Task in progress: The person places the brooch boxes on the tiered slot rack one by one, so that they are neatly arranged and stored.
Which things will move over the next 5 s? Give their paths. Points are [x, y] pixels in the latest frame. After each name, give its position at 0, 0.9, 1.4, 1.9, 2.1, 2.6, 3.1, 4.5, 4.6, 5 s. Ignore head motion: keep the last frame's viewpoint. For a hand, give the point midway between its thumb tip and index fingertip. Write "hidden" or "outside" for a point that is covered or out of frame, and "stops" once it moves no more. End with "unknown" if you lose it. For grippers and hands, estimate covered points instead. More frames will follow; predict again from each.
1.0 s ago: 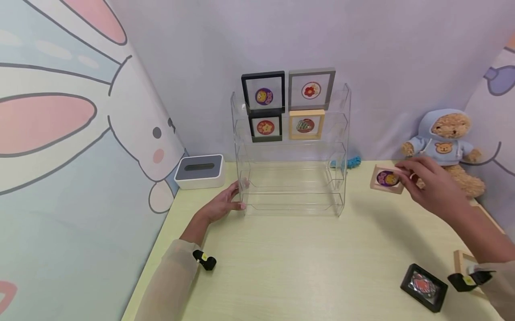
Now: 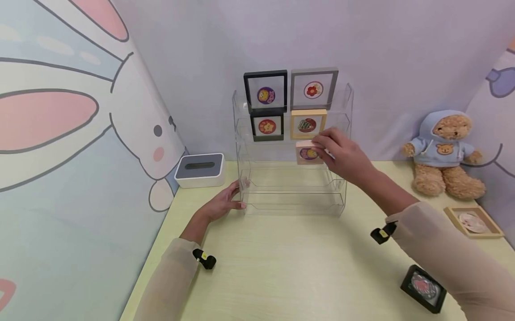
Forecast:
small pale pink box with purple brooch: [309, 152] [271, 154] [267, 157] stops
right hand: [316, 147] [273, 148] [270, 152] [280, 152] [296, 155] [363, 169] [421, 193] [479, 261] [472, 260] [438, 267]

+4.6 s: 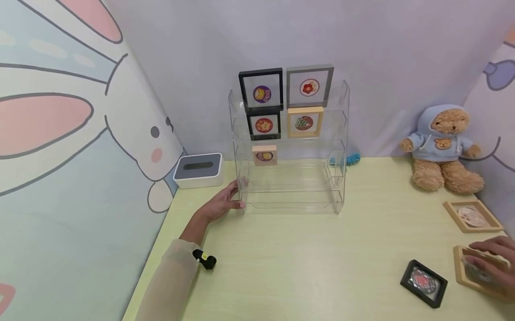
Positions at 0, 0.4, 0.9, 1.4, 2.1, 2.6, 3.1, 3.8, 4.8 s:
small black box with red brooch: [424, 284] [424, 284] [419, 280] [413, 277] [409, 261] [404, 216] [383, 177] [327, 149] [303, 151]
right hand: [472, 254] [438, 262] [415, 266] [414, 266] [415, 253] [422, 211] [397, 171] [334, 140] [306, 144]

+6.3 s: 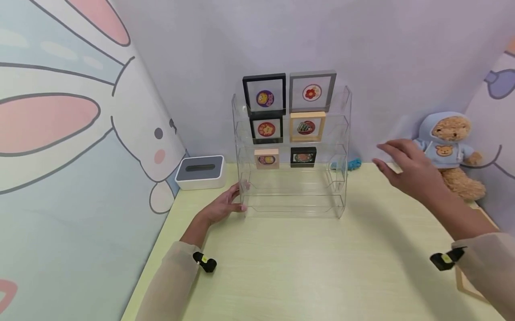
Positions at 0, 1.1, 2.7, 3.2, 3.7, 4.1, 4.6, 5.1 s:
wooden box with pale pink brooch: hidden hidden [457, 223] [452, 216] [430, 200] [409, 192] [382, 178] [336, 169]

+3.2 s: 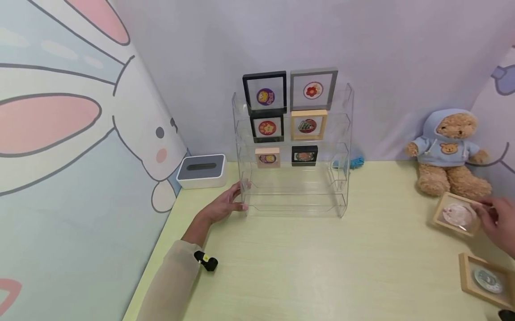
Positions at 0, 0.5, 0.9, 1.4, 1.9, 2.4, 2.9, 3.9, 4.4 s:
wooden box with pale pink brooch: [457, 215] [434, 199] [412, 191] [385, 176] [337, 168] [291, 171] [272, 177] [269, 180] [269, 180]
right hand: [486, 202] [464, 193] [435, 183] [405, 169] [351, 160] [298, 167] [277, 171] [277, 176] [308, 178]

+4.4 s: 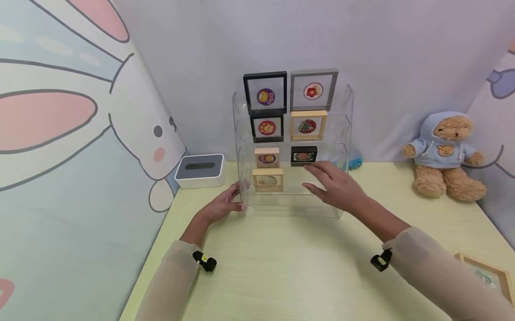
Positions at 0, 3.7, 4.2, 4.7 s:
wooden box with gray-green brooch: [486, 277] hidden [477, 268] [458, 237]

